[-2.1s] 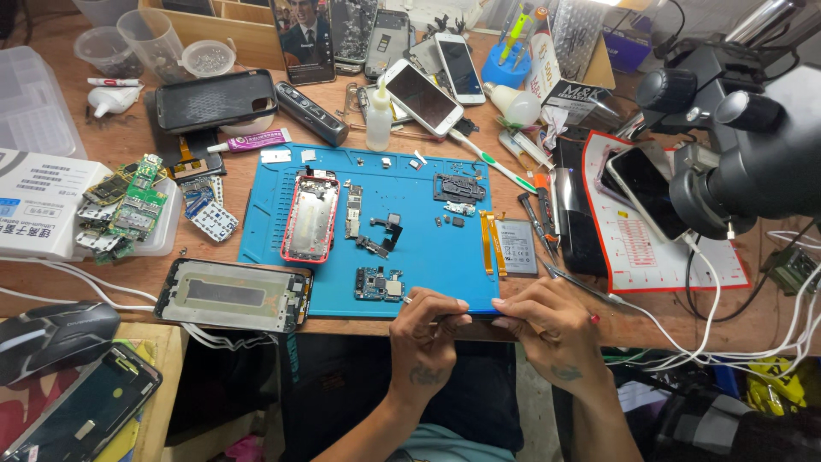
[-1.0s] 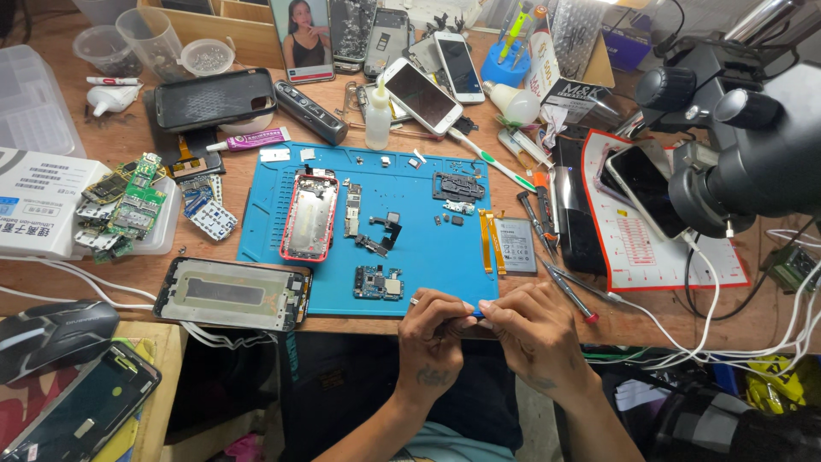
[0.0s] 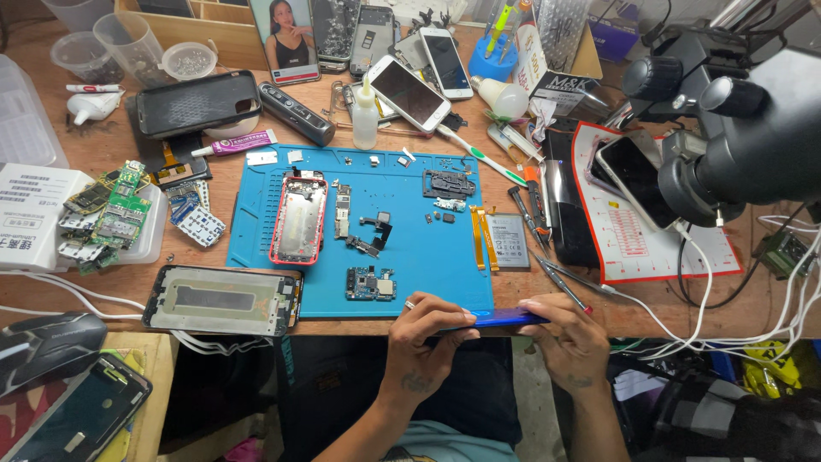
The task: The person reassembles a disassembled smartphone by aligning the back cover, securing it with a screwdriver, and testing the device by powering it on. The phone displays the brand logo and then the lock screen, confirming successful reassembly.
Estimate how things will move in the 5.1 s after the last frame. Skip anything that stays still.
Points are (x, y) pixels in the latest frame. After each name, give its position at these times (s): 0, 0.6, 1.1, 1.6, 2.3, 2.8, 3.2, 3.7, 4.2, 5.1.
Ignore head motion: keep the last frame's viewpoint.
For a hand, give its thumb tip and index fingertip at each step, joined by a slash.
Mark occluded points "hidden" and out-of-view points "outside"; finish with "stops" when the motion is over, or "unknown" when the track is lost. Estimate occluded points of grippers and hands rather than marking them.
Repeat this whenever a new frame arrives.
blue Vivo smartphone: (498, 318) (492, 314) (498, 294) (470, 281) (479, 287) stops
left hand: (478, 331)/(472, 322) (474, 318)/(469, 311) (460, 296)/(467, 294) (433, 264)/(439, 290) (449, 280)/(455, 288) (446, 287)/(455, 286) (445, 289)/(456, 280) (443, 292)/(455, 284) (443, 295)/(455, 280) (453, 289)/(457, 281)
right hand: (520, 327)/(531, 305) (537, 315)/(545, 301) (514, 289)/(513, 261) (459, 317)/(500, 266) (454, 322)/(503, 275) stops

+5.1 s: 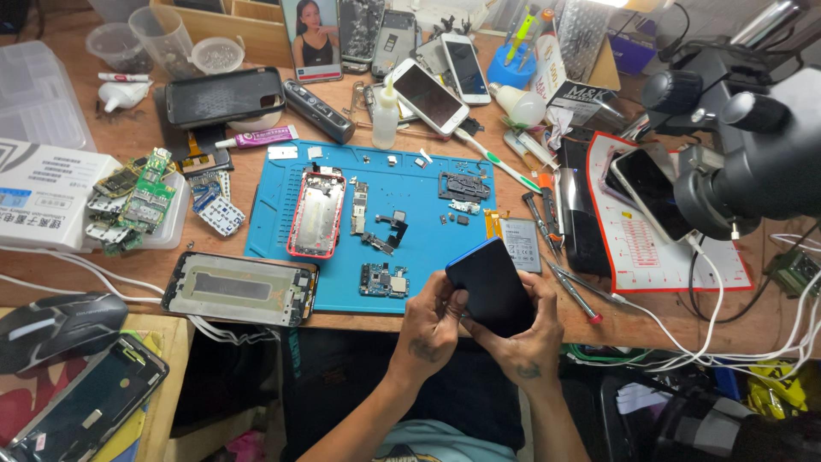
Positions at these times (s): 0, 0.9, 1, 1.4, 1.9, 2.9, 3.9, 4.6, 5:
blue Vivo smartphone: (491, 289) (413, 253) (402, 251) (376, 240) (348, 258) (341, 260) (340, 260) (453, 281) (470, 276)
left hand: (465, 288)/(469, 282) (393, 274)/(411, 258) (382, 274)/(402, 255) (356, 263)/(378, 251) (304, 263)/(325, 245) (298, 264)/(330, 254) (302, 268)/(330, 266) (423, 265)/(440, 289) (439, 261)/(453, 287)
right hand: (466, 321)/(517, 275) (400, 292)/(444, 229) (386, 292)/(428, 229) (371, 296)/(400, 211) (422, 50)/(417, 50) outside (419, 80)/(420, 54) (489, 281)/(464, 274) (503, 282)/(478, 272)

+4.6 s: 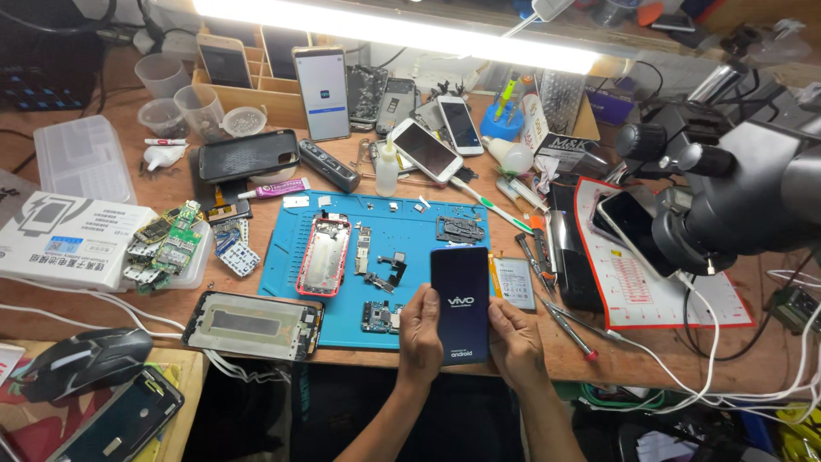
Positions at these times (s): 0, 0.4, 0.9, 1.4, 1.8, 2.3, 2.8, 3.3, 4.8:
blue Vivo smartphone: (460, 304) (476, 301) (473, 300) (480, 294) (475, 292) (472, 293) (475, 294) (475, 293) (449, 277)
left hand: (431, 288)/(448, 312) (447, 285)/(460, 310) (446, 287)/(470, 296) (451, 288)/(476, 292) (445, 286)/(470, 290) (466, 303)/(472, 287) (461, 298)/(473, 290) (456, 294)/(472, 288) (414, 278)/(442, 282)
right hand: (496, 307)/(472, 299) (509, 308)/(486, 297) (507, 308)/(486, 297) (512, 302)/(492, 291) (482, 332)/(484, 290) (487, 322)/(484, 289) (485, 321)/(486, 290) (484, 321)/(486, 291) (524, 129)/(517, 122)

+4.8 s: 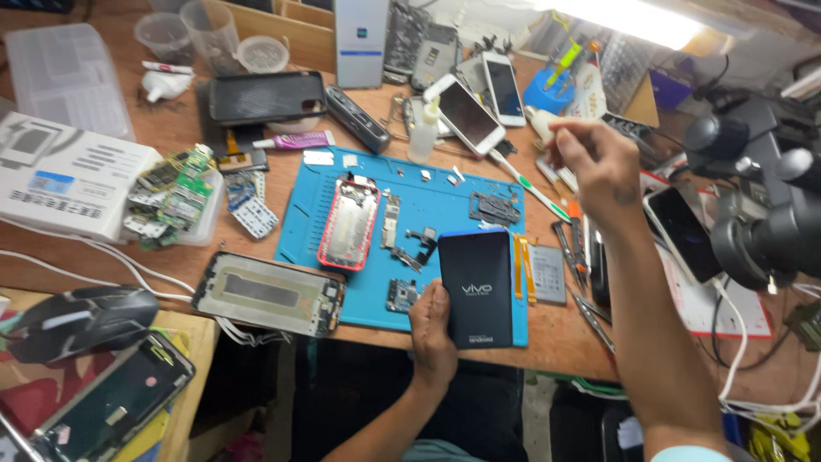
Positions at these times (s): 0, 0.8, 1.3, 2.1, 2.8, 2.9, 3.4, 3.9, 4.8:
blue Vivo smartphone: (476, 290) (467, 303) (469, 306) (473, 296) (494, 313) (494, 311) (494, 310) (478, 300) (496, 310)
left hand: (440, 289)/(468, 294) (430, 299)/(455, 289) (433, 300)/(457, 294) (440, 296)/(468, 296) (466, 308)/(493, 314) (465, 307)/(493, 310) (464, 307)/(489, 316) (446, 301)/(471, 319) (467, 311)/(493, 306)
right hand: (565, 137)/(556, 129) (387, 28)/(398, 19) (384, 21)/(398, 18) (482, 129)/(483, 105) (534, 309)/(518, 286) (525, 312)/(511, 289) (531, 317)/(513, 300) (586, 311)/(566, 301) (530, 319)/(515, 308)

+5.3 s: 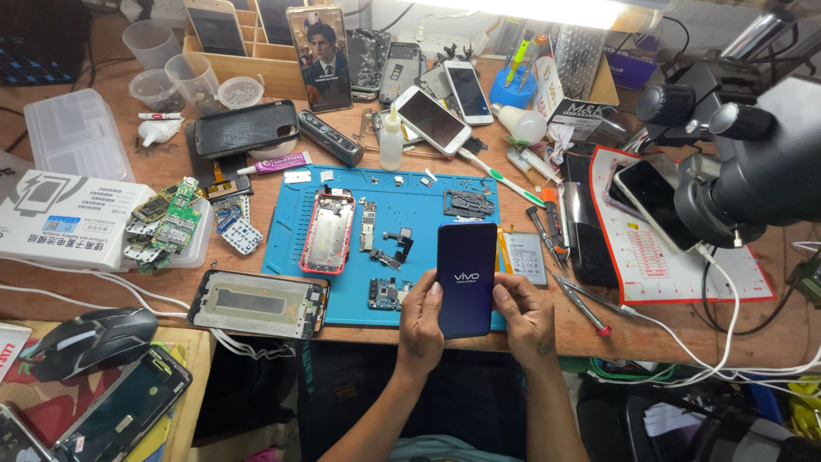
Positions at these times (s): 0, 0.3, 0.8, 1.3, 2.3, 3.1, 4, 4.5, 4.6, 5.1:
blue Vivo smartphone: (466, 280) (468, 279) (468, 279) (476, 281) (488, 278) (483, 280) (495, 276) (483, 278) stops
left hand: (436, 285)/(461, 275) (439, 284)/(462, 273) (439, 284)/(462, 273) (446, 284)/(468, 267) (274, 276)/(265, 248) (316, 272)/(307, 247) (449, 269)/(477, 254) (451, 267)/(479, 269) (450, 269)/(478, 273) (447, 270)/(475, 275)
right hand: (499, 289)/(488, 279) (498, 289)/(488, 279) (498, 289)/(488, 280) (508, 289)/(487, 283) (521, 285)/(499, 284) (516, 286)/(496, 284) (525, 284)/(505, 278) (514, 286)/(494, 280) stops

